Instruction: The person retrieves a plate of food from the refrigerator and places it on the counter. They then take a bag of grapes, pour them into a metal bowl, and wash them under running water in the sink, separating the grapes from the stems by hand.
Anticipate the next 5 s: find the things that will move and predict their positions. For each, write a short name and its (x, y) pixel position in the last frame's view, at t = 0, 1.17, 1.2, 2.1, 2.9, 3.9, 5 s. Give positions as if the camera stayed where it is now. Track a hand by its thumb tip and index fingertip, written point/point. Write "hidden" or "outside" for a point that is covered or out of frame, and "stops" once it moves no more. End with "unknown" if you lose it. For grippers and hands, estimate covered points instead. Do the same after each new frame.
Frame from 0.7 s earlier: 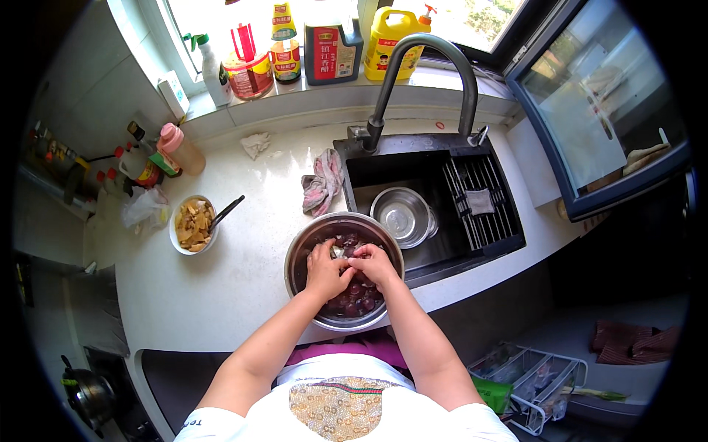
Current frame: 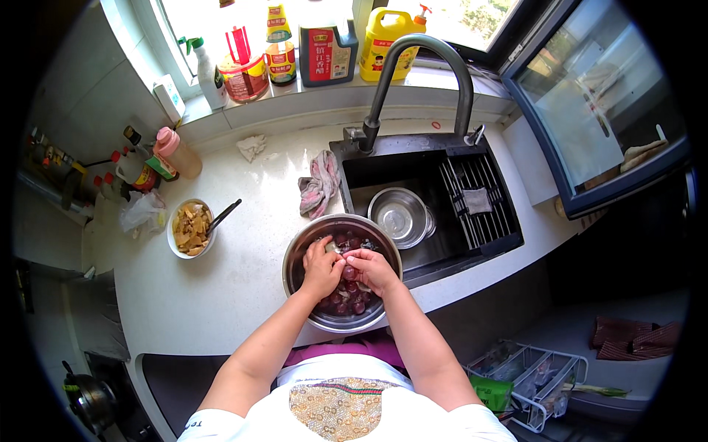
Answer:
right hand: (349, 260)/(346, 256) (352, 266)/(352, 254) (353, 263)/(353, 252) (349, 267)/(354, 251) (341, 266)/(353, 252) (360, 258)/(363, 253) (363, 258)/(364, 247)

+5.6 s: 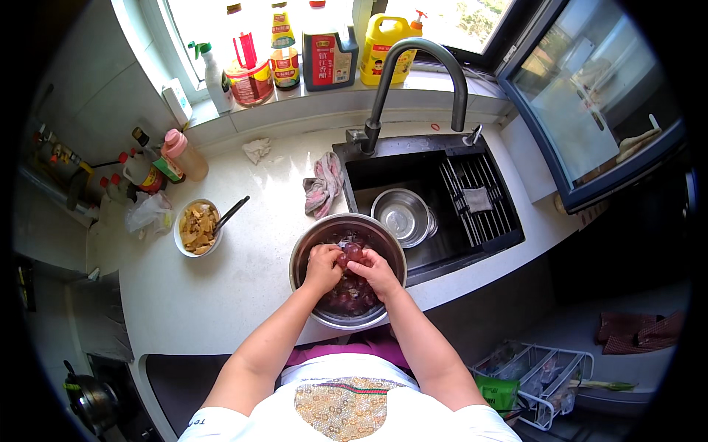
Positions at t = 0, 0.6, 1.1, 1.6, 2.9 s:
left hand: (340, 262)/(342, 257) (336, 256)/(333, 255) (330, 267)/(328, 259) (336, 261)/(333, 244) (345, 257)/(343, 257)
right hand: (350, 265)/(350, 253) (350, 281)/(352, 278) (361, 262)/(367, 249) (343, 258)/(349, 255) (352, 261)/(354, 259)

